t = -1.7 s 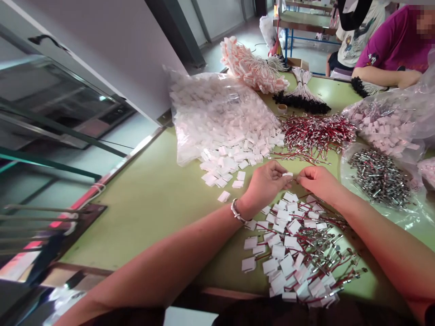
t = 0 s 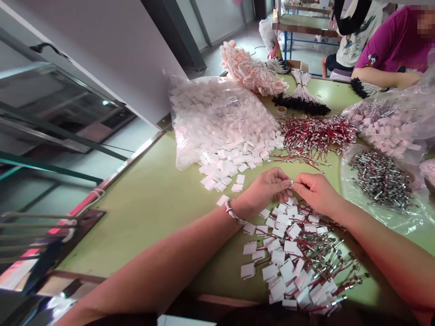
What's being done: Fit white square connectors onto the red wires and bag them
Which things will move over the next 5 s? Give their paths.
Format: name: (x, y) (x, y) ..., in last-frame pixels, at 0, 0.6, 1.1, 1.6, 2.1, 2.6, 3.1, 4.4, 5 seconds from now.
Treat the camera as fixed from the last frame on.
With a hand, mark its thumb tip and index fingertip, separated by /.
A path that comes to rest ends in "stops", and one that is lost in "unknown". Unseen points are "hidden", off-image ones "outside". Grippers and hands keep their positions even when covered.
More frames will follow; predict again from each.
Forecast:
white square connector: (290, 184) (299, 216) hidden hidden hidden hidden hidden hidden hidden
red wire with metal ends: (294, 186) (308, 217) hidden hidden hidden hidden hidden hidden hidden
white square connector: hidden hidden hidden (267, 176) (282, 176) (283, 180) (289, 187) hidden hidden
red wire with metal ends: hidden hidden (305, 171) (299, 174) (293, 181) (296, 183) (296, 189) hidden hidden
small metal terminal: hidden hidden hidden hidden hidden hidden hidden (328, 165) (322, 173)
left hand: (295, 182)/(286, 181) (300, 213)/(293, 216) (243, 176)/(238, 180) (265, 178)/(271, 176) (284, 178)/(282, 174) (285, 183)/(284, 179) (294, 193)/(289, 188) (316, 165)/(318, 169) (319, 174)/(319, 183)
right hand: (293, 186)/(300, 195) (312, 164)/(313, 171) (311, 172)/(313, 175) (303, 175)/(302, 178) (296, 184)/(297, 190) (297, 187)/(303, 193) (295, 192)/(300, 197) (334, 170)/(328, 170) (328, 173)/(323, 175)

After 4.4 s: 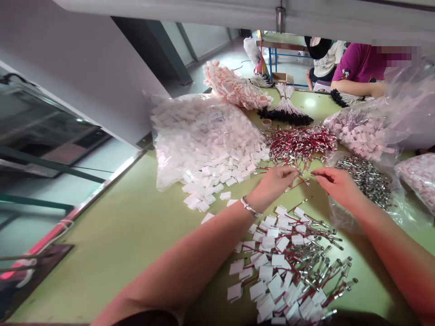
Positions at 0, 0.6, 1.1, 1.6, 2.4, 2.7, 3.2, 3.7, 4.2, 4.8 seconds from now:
red wire with metal ends: (297, 178) (300, 180) (301, 193) (301, 202) stops
red wire with metal ends: hidden hidden hidden (302, 183) (296, 176) (298, 179) (302, 172) (306, 181) (305, 190) hidden
small metal terminal: (312, 173) (307, 182) (305, 195) (309, 197) stops
small metal terminal: hidden hidden hidden hidden (303, 175) (302, 185) (310, 170) (312, 180) (308, 190) hidden
left hand: (299, 175)/(302, 178) (302, 183)/(303, 192) (302, 191)/(301, 197) (302, 183)/(300, 181) (294, 162)/(292, 168) (293, 164)/(292, 167) (300, 178)/(303, 182) (306, 183)/(304, 193) (305, 191)/(302, 196) (291, 179)/(291, 184)
right hand: (317, 178)/(312, 178) (312, 182)/(308, 184) (308, 195)/(309, 202) (338, 174)/(342, 179) (307, 184)/(301, 180) (301, 187)/(303, 196) (311, 176)/(309, 177) (311, 175)/(312, 179) (303, 181)/(309, 188) (330, 170)/(327, 173)

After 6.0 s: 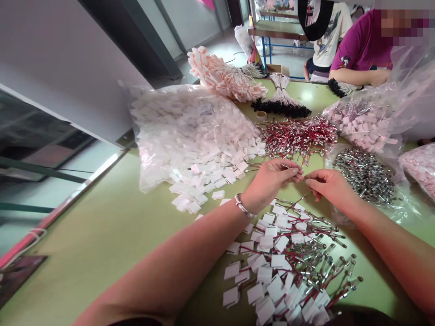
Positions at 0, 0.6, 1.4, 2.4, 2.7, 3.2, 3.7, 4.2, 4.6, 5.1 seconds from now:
red wire with metal ends: (299, 174) (303, 177) (304, 189) hidden hidden hidden hidden hidden hidden hidden
red wire with metal ends: hidden hidden hidden (284, 165) (274, 146) (300, 175) (301, 179) (303, 189) (288, 197) (288, 197)
small metal terminal: (305, 177) (306, 176) (308, 189) hidden hidden hidden hidden hidden hidden hidden
small metal terminal: hidden hidden hidden hidden hidden (316, 172) (307, 181) (307, 189) hidden hidden
left hand: (300, 170)/(300, 170) (299, 180)/(298, 183) (300, 190)/(300, 196) (284, 167)/(281, 172) (275, 148)/(275, 150) (302, 177)/(301, 184) (301, 178)/(299, 188) (302, 188)/(303, 193) (286, 166)/(288, 164) (280, 153)/(279, 147)
right hand: (305, 182)/(302, 183) (310, 177)/(306, 181) (306, 190)/(312, 201) (344, 166)/(341, 170) (343, 185)/(347, 188) (318, 176)/(316, 179) (309, 183)/(307, 188) (308, 191)/(309, 199) (307, 187)/(311, 196) (345, 173)/(347, 175)

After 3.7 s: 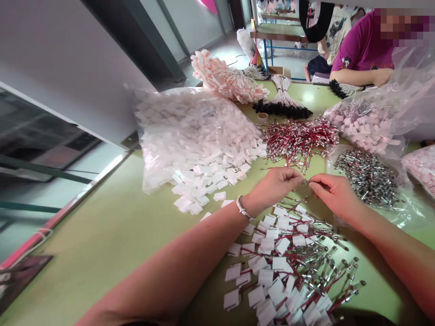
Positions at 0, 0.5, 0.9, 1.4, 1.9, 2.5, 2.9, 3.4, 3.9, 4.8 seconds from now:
red wire with metal ends: (302, 180) (305, 190) (289, 198) (289, 198) (289, 198) hidden hidden hidden hidden hidden
red wire with metal ends: hidden hidden hidden (280, 156) (289, 179) (301, 171) (303, 178) (295, 197) (291, 197) hidden
small metal terminal: hidden hidden hidden hidden (346, 162) (307, 174) (307, 178) (303, 197) hidden hidden
left hand: (303, 180)/(300, 189) (303, 189)/(304, 195) (287, 167)/(289, 166) (281, 154)/(280, 148) (286, 170)/(289, 168) (300, 173)/(300, 179) (302, 180)/(299, 191) (299, 172)/(310, 170) (295, 167)/(300, 168) (298, 170)/(294, 179)
right hand: (311, 184)/(308, 190) (309, 192)/(311, 201) (309, 188)/(312, 198) (347, 175)/(349, 176) (347, 166)/(342, 160) (313, 179)/(304, 178) (312, 181)/(305, 185) (306, 198)/(308, 207) (331, 169)/(328, 174) (341, 160)/(337, 158)

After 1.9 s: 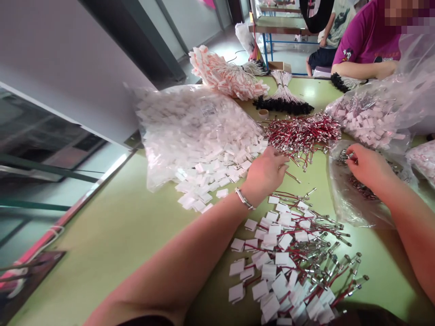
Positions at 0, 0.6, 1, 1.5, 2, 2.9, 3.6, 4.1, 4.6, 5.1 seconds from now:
red wire with metal ends: (291, 176) (302, 167) (305, 174) (296, 193) (293, 194) hidden hidden hidden hidden hidden
red wire with metal ends: hidden hidden hidden hidden (298, 163) (297, 166) (302, 171) (305, 175) (309, 182) (294, 185)
small metal terminal: (348, 158) (309, 170) (309, 174) (305, 193) hidden hidden hidden hidden hidden hidden
small metal terminal: hidden hidden hidden hidden hidden hidden (342, 156) (310, 174) (311, 182) (304, 185)
left hand: (287, 167)/(290, 164) (301, 169)/(302, 175) (303, 176)/(300, 187) (300, 169)/(311, 166) (296, 164)/(301, 164) (299, 166)/(295, 175) (302, 170)/(303, 177) (307, 175)/(303, 184) (306, 182)/(303, 189) (253, 171)/(250, 180)
right hand: (349, 162)/(344, 155) (314, 175)/(306, 174) (313, 177)/(307, 181) (307, 194)/(310, 203) (332, 165)/(330, 170) (343, 155)/(339, 153) (343, 162)/(338, 165) (315, 178)/(308, 182) (312, 185)/(310, 194) (311, 182)/(312, 182)

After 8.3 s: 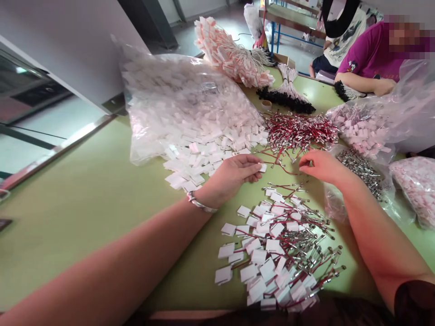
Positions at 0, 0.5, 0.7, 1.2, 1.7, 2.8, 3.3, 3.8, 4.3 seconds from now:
white square connector: (262, 168) (263, 169) (267, 169) (264, 169) (265, 169) (264, 167) (265, 169) (274, 175) (255, 161)
red wire with metal ends: hidden (280, 165) (280, 165) (280, 168) (279, 173) (289, 179) (289, 181) (295, 186) hidden
left hand: (266, 167)/(260, 165) (267, 168)/(261, 165) (269, 169)/(263, 166) (265, 168)/(263, 165) (265, 168)/(264, 168) (266, 168)/(262, 164) (269, 172)/(266, 167) (277, 177)/(272, 173) (258, 161)/(251, 159)
right hand: (299, 170)/(298, 172) (295, 170)/(295, 173) (291, 169)/(289, 171) (284, 170)/(286, 177) (282, 174)/(281, 179) (279, 173)/(282, 182) (278, 177)/(282, 185) (280, 175)/(286, 184) (294, 177)/(293, 180)

